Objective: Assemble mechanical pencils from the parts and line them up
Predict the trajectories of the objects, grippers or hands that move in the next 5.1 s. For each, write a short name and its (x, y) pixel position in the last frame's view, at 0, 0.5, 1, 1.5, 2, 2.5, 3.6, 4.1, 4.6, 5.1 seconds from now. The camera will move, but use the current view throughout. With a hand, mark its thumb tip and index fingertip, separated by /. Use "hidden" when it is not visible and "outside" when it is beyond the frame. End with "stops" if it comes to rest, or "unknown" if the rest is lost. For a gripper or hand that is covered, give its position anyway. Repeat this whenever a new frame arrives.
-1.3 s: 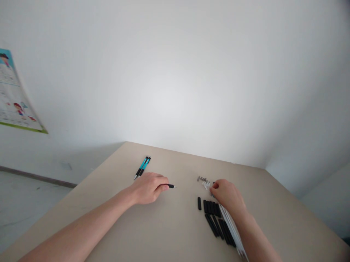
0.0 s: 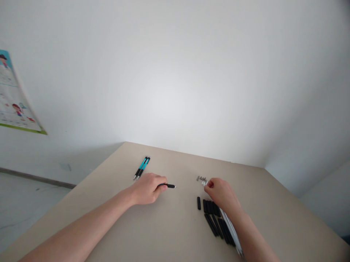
teal pencil with black grip: (163, 185) (163, 182) (163, 182) (163, 183) (163, 185) (164, 185) (167, 185) (172, 175) stops
silver pencil tip cone: hidden hidden hidden hidden (189, 180) (179, 187) hidden hidden hidden hidden
left hand: (165, 187)/(163, 191) (167, 183)/(166, 187) (167, 184)/(165, 187) (167, 184)/(165, 188) (168, 186)/(166, 188) (169, 187)/(166, 190) (168, 187)/(170, 189) (163, 169)/(161, 169) (163, 169)/(163, 170) (166, 170)/(163, 176)
right hand: (210, 188)/(208, 192) (209, 185)/(208, 188) (203, 189)/(204, 192) (200, 179)/(197, 178) (193, 180)/(192, 182) (182, 187)/(180, 190) (178, 188)/(180, 197) (186, 180)/(185, 186) (184, 181)/(185, 190) (188, 181)/(190, 193)

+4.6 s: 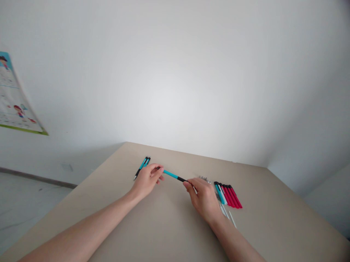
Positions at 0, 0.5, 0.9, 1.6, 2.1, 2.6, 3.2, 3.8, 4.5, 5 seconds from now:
teal pencil with black grip: (172, 175) (173, 178) (174, 177) (173, 179) (173, 177) (174, 177) (173, 178) (166, 186) (167, 193) (167, 195)
left hand: (164, 169)/(164, 170) (167, 170)/(164, 176) (165, 170)/(164, 173) (166, 171)/(161, 180) (164, 170)/(165, 171) (166, 173)/(167, 172) (166, 172)/(164, 177) (167, 170)/(163, 162) (172, 178)/(171, 169) (173, 183)/(173, 170)
right hand: (186, 182)/(186, 190) (189, 181)/(192, 194) (190, 181)/(193, 194) (190, 182)/(194, 194) (190, 182)/(194, 194) (191, 182)/(197, 196) (190, 183)/(197, 197) (164, 206)/(167, 223) (163, 213)/(168, 226) (163, 213)/(169, 225)

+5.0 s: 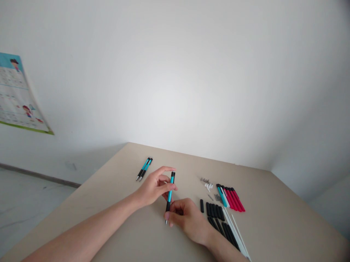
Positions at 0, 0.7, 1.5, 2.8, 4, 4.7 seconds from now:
teal pencil with black grip: (170, 196) (170, 196) (146, 158) (142, 168) stops
left hand: (176, 185)/(175, 172) (175, 185)/(175, 170) (151, 158)/(151, 160) (143, 166)/(142, 167) (145, 164)/(141, 165) (159, 176)/(160, 180)
right hand: (165, 215)/(171, 227) (167, 216)/(172, 228) (171, 207)/(173, 217) (171, 209)/(173, 221) (201, 182)/(200, 186) (221, 186)/(221, 189)

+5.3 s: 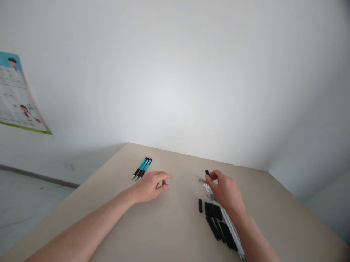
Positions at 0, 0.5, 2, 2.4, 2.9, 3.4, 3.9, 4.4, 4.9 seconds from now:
teal pencil barrel with black top: (212, 183) (178, 195) (168, 187) (170, 189) stops
small white plastic insert: hidden hidden (206, 190) (192, 186) (183, 185) (183, 191) (183, 189) hidden hidden
left hand: (167, 186)/(172, 180) (172, 198)/(172, 199) (168, 190)/(168, 189) (168, 192)/(168, 191) (166, 194)/(169, 192) stops
right hand: (207, 178)/(209, 181) (174, 197)/(174, 197) (210, 189)/(210, 193) (194, 186)/(195, 191) (189, 189)/(183, 188) (184, 191)/(184, 193) (186, 191)/(182, 191) (223, 192)/(219, 195) (227, 207)/(227, 205)

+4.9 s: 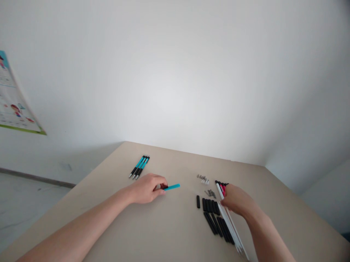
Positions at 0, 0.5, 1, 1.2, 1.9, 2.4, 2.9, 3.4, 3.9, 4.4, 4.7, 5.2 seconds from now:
teal pencil barrel with black top: (169, 188) (170, 188) (170, 188) (168, 185) (169, 187) (170, 188) (168, 183) (169, 186) (167, 181) stops
thin white refill tube: hidden hidden (222, 202) (212, 202) (188, 179) (191, 175) (180, 174) (181, 182) (179, 173) (176, 173) (179, 176) (180, 178)
small metal spring: hidden hidden hidden hidden hidden hidden hidden hidden hidden (206, 191) (196, 177) (192, 176)
left hand: (165, 192)/(166, 191) (165, 193)/(166, 191) (165, 192)/(167, 191) (163, 189)/(166, 189) (163, 192)/(167, 190) (165, 195)/(169, 192) (164, 188)/(166, 187) (164, 191)/(167, 189) (163, 186)/(164, 186) (164, 186)/(164, 186) (162, 186)/(164, 186) (160, 185)/(166, 185)
right hand: (225, 202)/(225, 200) (223, 202)/(221, 201) (223, 191)/(226, 197) (219, 181)/(221, 190) (186, 185)/(183, 184) (189, 184)/(181, 182) (185, 195)/(172, 190) (186, 184)/(183, 184) (199, 178)/(199, 183) (212, 191)/(210, 194) (200, 181)/(199, 184) (198, 179)/(193, 178)

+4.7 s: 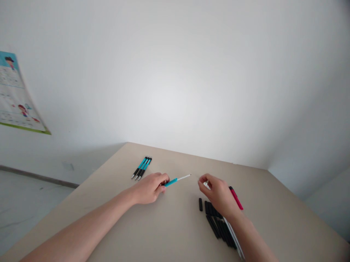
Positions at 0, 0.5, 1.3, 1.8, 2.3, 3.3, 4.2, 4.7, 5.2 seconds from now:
teal pencil barrel with black top: (168, 183) (168, 183) (167, 187) (169, 188) hidden hidden hidden hidden (160, 191)
thin white refill tube: (181, 178) (182, 180) (179, 188) (175, 189) (174, 189) (170, 188) (171, 189) (171, 191) (172, 192)
small metal spring: (198, 179) (194, 178) (185, 188) (179, 190) (175, 189) (174, 188) (174, 189) (175, 191) (177, 192)
black lower barrel tube: (212, 227) (212, 227) (212, 227) (212, 227) (212, 227) (212, 227) (213, 231) (190, 203) (189, 195)
left hand: (163, 188)/(165, 188) (162, 186)/(167, 186) (166, 189)/(168, 190) (168, 190)/(170, 192) (172, 192)/(171, 197) (168, 191)/(163, 198) (167, 192)/(164, 199) (168, 193)/(165, 201) (170, 194)/(166, 201)
right hand: (202, 183)/(201, 187) (199, 181)/(195, 180) (189, 189)/(185, 190) (183, 190)/(179, 191) (177, 191)/(175, 189) (200, 199)/(204, 204) (213, 222)/(212, 224) (194, 207)/(190, 209) (190, 198)/(185, 197)

